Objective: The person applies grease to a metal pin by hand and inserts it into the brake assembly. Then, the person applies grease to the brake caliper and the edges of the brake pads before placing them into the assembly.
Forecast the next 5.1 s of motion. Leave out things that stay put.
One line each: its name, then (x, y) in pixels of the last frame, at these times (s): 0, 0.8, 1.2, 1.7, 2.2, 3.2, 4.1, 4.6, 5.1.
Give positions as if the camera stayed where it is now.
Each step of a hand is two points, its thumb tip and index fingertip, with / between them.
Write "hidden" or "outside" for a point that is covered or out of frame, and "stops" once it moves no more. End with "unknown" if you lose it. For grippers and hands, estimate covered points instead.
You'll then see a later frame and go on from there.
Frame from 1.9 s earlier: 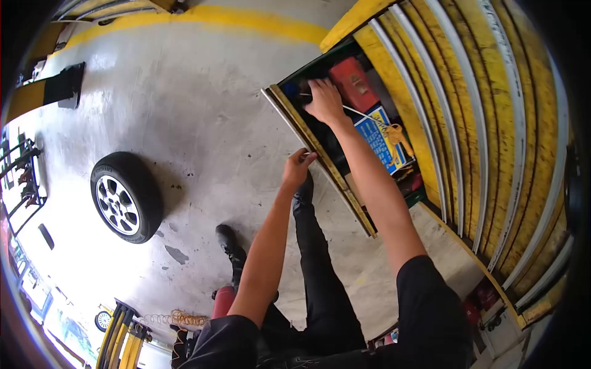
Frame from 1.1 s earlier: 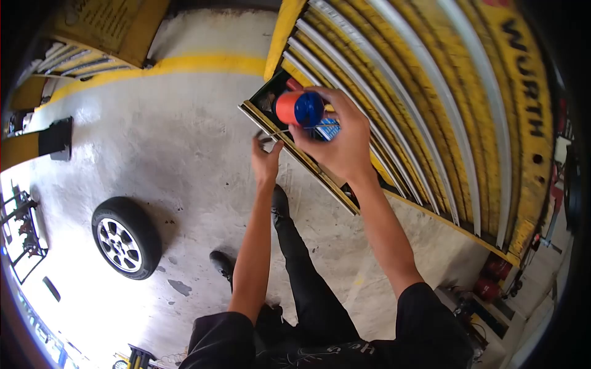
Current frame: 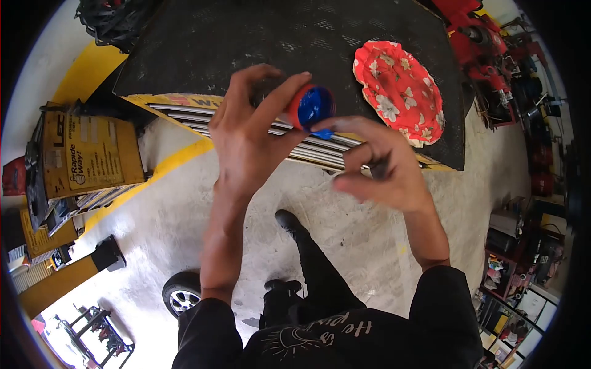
small red cup of blue grease: (311, 107) (294, 65) stops
metal caliper slide pin: hidden (172, 236) outside outside outside outside stops
left hand: (303, 118)/(304, 78) (147, 224)/(149, 190) outside outside outside outside outside outside outside
right hand: (332, 192)/(322, 128) (225, 221)/(226, 149) outside/(177, 355) outside outside outside outside outside outside

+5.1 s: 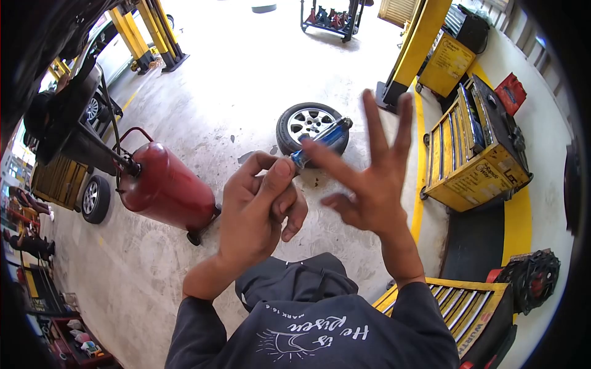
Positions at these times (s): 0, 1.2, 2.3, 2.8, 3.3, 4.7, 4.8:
metal caliper slide pin: (319, 143) (300, 164) (301, 146) (308, 157) (326, 164) (296, 162) (292, 158)
left hand: (278, 158)/(289, 170) (266, 179)/(269, 190) (249, 157)/(285, 176) (261, 168)/(308, 202) (279, 181)/(320, 188) (247, 172)/(296, 191) (245, 173)/(293, 191)
right hand: (315, 193)/(310, 138) (303, 210)/(307, 156) (299, 213)/(282, 165) (330, 222)/(312, 141) (424, 191)/(303, 159) (313, 200)/(303, 121) (299, 188)/(293, 128)

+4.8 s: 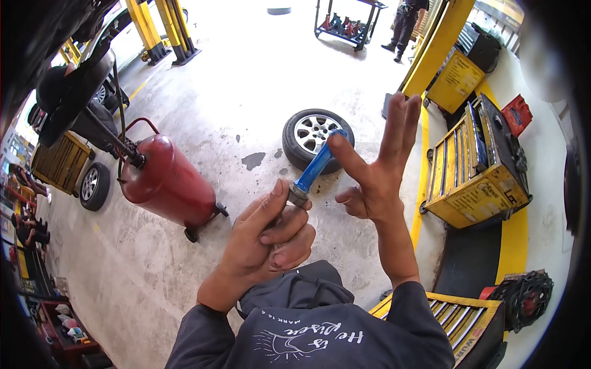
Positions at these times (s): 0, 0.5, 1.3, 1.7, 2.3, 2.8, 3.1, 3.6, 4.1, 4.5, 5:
left hand: (266, 177)/(315, 199) (283, 169)/(292, 186) outside outside outside outside outside stops
right hand: (320, 197)/(321, 137) (323, 184)/(324, 135) (350, 149)/(359, 135) (361, 165)/(371, 154) (351, 172)/(358, 163) (343, 170)/(350, 158) (341, 163)/(349, 155) (332, 156)/(340, 148) (326, 154)/(335, 148) stops

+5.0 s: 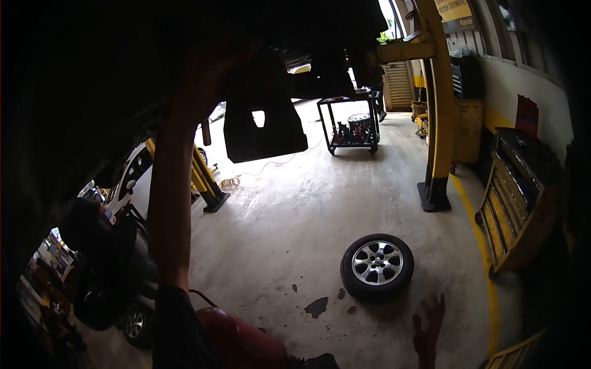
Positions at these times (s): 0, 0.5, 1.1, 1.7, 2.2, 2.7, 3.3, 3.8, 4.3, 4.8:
left hand: (253, 52)/(253, 45) (256, 50)/(259, 43) (267, 51)/(256, 30) (259, 56)/(257, 38) (260, 47)/(256, 42) (260, 39)/(260, 36) (262, 35)/(264, 41) (263, 54)/(262, 31) (269, 42)/(266, 33) (282, 42)/(283, 46)
right hand: (415, 317)/(424, 302) (432, 330)/(441, 318) (419, 309)/(426, 296) (410, 316)/(419, 307) (414, 325)/(431, 308) (417, 325)/(429, 316) (413, 329)/(433, 315) (412, 331)/(428, 320) (411, 322)/(427, 308) (399, 328)/(410, 316)

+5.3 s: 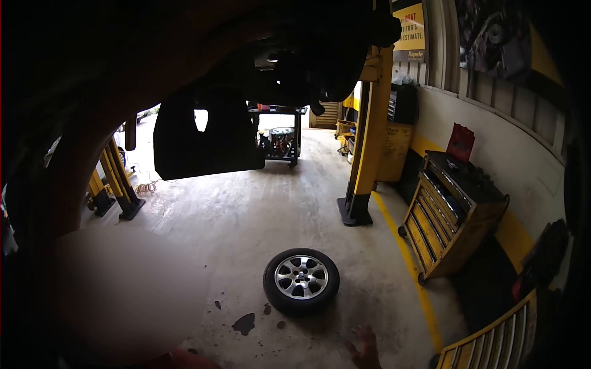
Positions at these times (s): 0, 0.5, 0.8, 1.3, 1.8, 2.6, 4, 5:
left hand: (258, 31)/(244, 20) (243, 38)/(247, 17) (259, 27)/(256, 16) (259, 32)/(256, 15) (251, 28)/(252, 19) (238, 35)/(232, 25) (221, 42)/(230, 21) (211, 38)/(218, 20)
right hand: (349, 343)/(358, 331) (343, 343)/(351, 330) (348, 350)/(357, 337) (354, 352)/(364, 338) (361, 353)/(371, 339) (364, 357)/(381, 342) (376, 362)/(390, 350) (377, 363)/(393, 352)

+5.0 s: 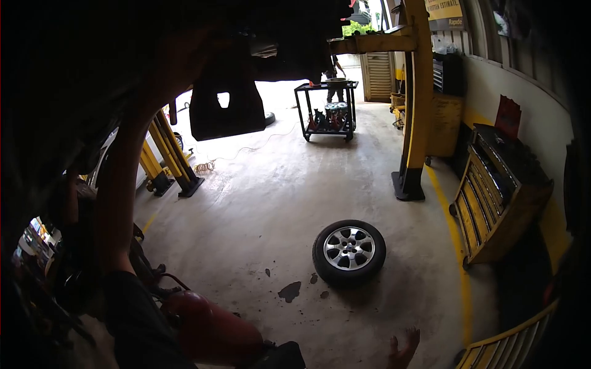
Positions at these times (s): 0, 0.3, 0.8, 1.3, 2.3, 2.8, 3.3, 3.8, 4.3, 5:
metal caliper slide pin: hidden hidden hidden (352, 270) outside outside (450, 360) (422, 327) (400, 307) (378, 319)
left hand: (218, 45)/(221, 29) (220, 50)/(222, 44) (146, 58)/(142, 49) (328, 288)/(328, 268) outside outside/(463, 365) (432, 357)/(447, 340) (401, 334)/(408, 311) (386, 324)/(380, 313) (361, 335)/(367, 344)
right hand: (394, 340)/(412, 331) (396, 339)/(415, 330) (401, 340)/(419, 332) (393, 329)/(409, 308) unknown

